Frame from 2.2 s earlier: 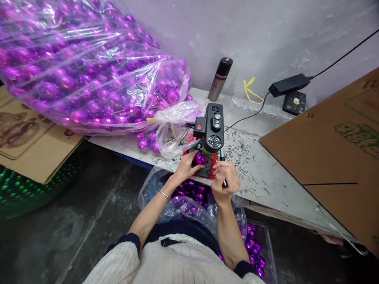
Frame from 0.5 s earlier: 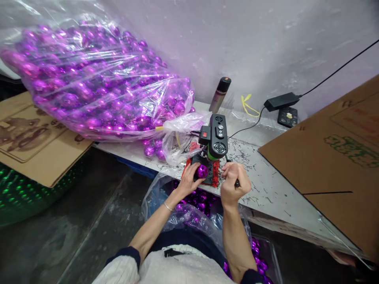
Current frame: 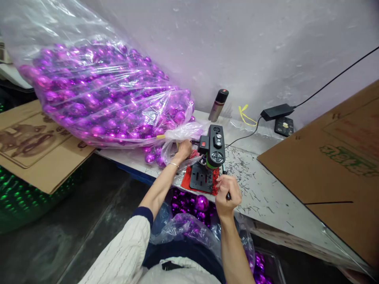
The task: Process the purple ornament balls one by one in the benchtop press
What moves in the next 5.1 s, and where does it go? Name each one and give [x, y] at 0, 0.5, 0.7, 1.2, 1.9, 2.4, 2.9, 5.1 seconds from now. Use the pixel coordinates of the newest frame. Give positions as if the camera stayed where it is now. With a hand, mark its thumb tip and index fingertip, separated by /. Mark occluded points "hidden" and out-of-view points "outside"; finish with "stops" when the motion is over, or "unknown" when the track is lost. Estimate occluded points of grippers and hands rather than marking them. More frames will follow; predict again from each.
purple ornament ball: hidden hidden [191, 158] [190, 174] [201, 175] [205, 174] [204, 174] hidden
right hand: [224, 181]/[218, 190] [223, 181]/[216, 189] [224, 181]/[216, 188] [224, 180]/[217, 187] [223, 181]/[216, 187] [223, 181]/[217, 188] [220, 189]/[213, 192] [223, 181]/[215, 188]

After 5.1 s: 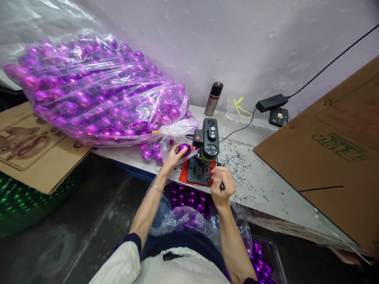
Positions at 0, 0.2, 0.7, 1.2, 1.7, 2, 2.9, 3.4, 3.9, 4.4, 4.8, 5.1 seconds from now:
black press lever handle: [222, 184] [223, 183] [224, 183] [229, 177] [227, 181] [226, 181] [219, 188] [218, 188] [229, 180] [221, 184] stops
purple ornament ball: [184, 150] [187, 162] [184, 167] [189, 166] [199, 168] [200, 169] [201, 169] [201, 168] [200, 170] hidden hidden hidden
purple ornament ball: hidden hidden hidden [171, 145] [171, 145] [171, 145] [171, 145] [171, 145] [171, 145] [176, 144] [178, 143] [180, 150]
left hand: [186, 147]/[184, 145] [185, 158]/[188, 158] [183, 164]/[181, 158] [195, 169]/[189, 161] [203, 175]/[198, 161] [204, 176]/[199, 161] [206, 175]/[199, 161] [205, 174]/[200, 161] [204, 179]/[198, 164] [174, 144]/[169, 140] [182, 147]/[176, 139] [182, 146]/[178, 143]
right hand: [217, 173]/[210, 180] [218, 172]/[211, 179] [218, 171]/[212, 179] [222, 164]/[217, 173] [220, 168]/[214, 176] [219, 169]/[214, 177] [215, 180]/[209, 184] [215, 183]/[209, 184] [221, 168]/[215, 175] [217, 172]/[211, 179] stops

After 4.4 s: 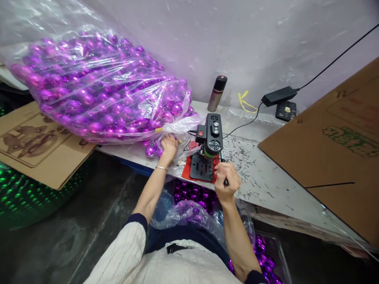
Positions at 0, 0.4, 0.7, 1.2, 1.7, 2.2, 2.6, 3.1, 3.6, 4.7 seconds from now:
black press lever handle: [226, 180] [226, 180] [226, 180] [233, 174] [232, 176] [230, 178] [231, 178] [230, 180] [223, 184] [231, 179]
purple ornament ball: [179, 140] [181, 139] [183, 146] [193, 150] [196, 160] [202, 161] [205, 161] [206, 162] [205, 162] [204, 166]
left hand: [178, 140]/[173, 137] [185, 144]/[179, 135] [185, 143]/[181, 139] [189, 148]/[190, 145] [195, 160]/[191, 156] [206, 168]/[198, 156] [208, 168]/[201, 155] [210, 171]/[204, 158] [210, 170]/[204, 158] [207, 175]/[202, 160]
right hand: [221, 168]/[215, 175] [220, 168]/[215, 176] [220, 168]/[215, 176] [226, 160]/[220, 168] [225, 163]/[219, 171] [223, 165]/[217, 172] [223, 166]/[218, 173] [223, 167]/[217, 174] [219, 175]/[214, 179] [225, 167]/[218, 174]

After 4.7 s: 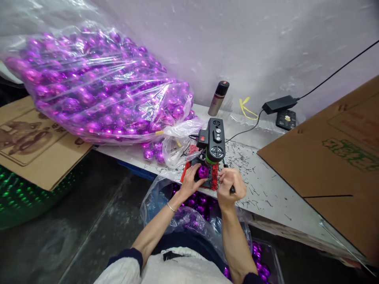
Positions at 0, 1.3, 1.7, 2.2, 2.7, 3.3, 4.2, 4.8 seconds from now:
black press lever handle: [232, 188] [225, 190] [226, 189] [232, 186] [234, 184] [224, 191] [221, 192] [233, 185]
purple ornament ball: hidden [172, 144] [186, 158] [189, 161] [200, 166] [204, 170] [204, 169] [203, 175]
left hand: [206, 180]/[201, 165] [175, 148]/[171, 139] [190, 160]/[187, 149] [189, 158]/[187, 153] [203, 172]/[197, 159] [207, 176]/[202, 162] [207, 176]/[202, 162] [205, 184]/[202, 168]
right hand: [225, 175]/[218, 182] [221, 178]/[214, 184] [221, 177]/[215, 184] [226, 172]/[219, 180] [228, 170]/[220, 179] [220, 181]/[214, 186] [219, 186]/[212, 188] [227, 173]/[218, 180]

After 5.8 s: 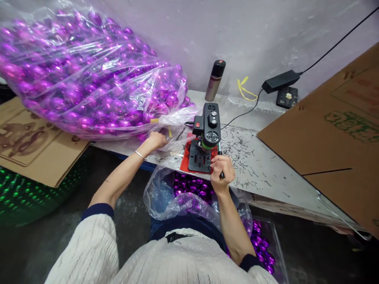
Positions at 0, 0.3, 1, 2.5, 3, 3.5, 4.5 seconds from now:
purple ornament ball: [164, 145] [164, 145] [177, 140] [202, 154] stops
left hand: [168, 144]/[164, 143] [163, 150]/[165, 145] [174, 136]/[179, 136] [205, 163]/[200, 148] stops

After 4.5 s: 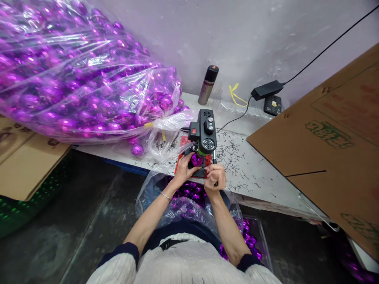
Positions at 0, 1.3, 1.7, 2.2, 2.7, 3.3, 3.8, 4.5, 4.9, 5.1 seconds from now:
black press lever handle: [215, 181] [220, 178] [218, 178] [219, 178] [218, 178] [218, 177] [218, 177] [220, 177] stops
purple ornament ball: hidden hidden hidden hidden [171, 130] [170, 144] [175, 147] [173, 148] [188, 158] [190, 158]
left hand: [200, 167]/[195, 153] [125, 143]/[113, 142] [145, 140]/[137, 137] [168, 141]/[170, 142] [173, 133]/[170, 130] [175, 153]/[174, 141] [178, 152]/[174, 141] [169, 145]/[170, 139] [193, 160]/[185, 152] [195, 164]/[188, 153]
right hand: [214, 173]/[208, 178] [215, 167]/[209, 174] stops

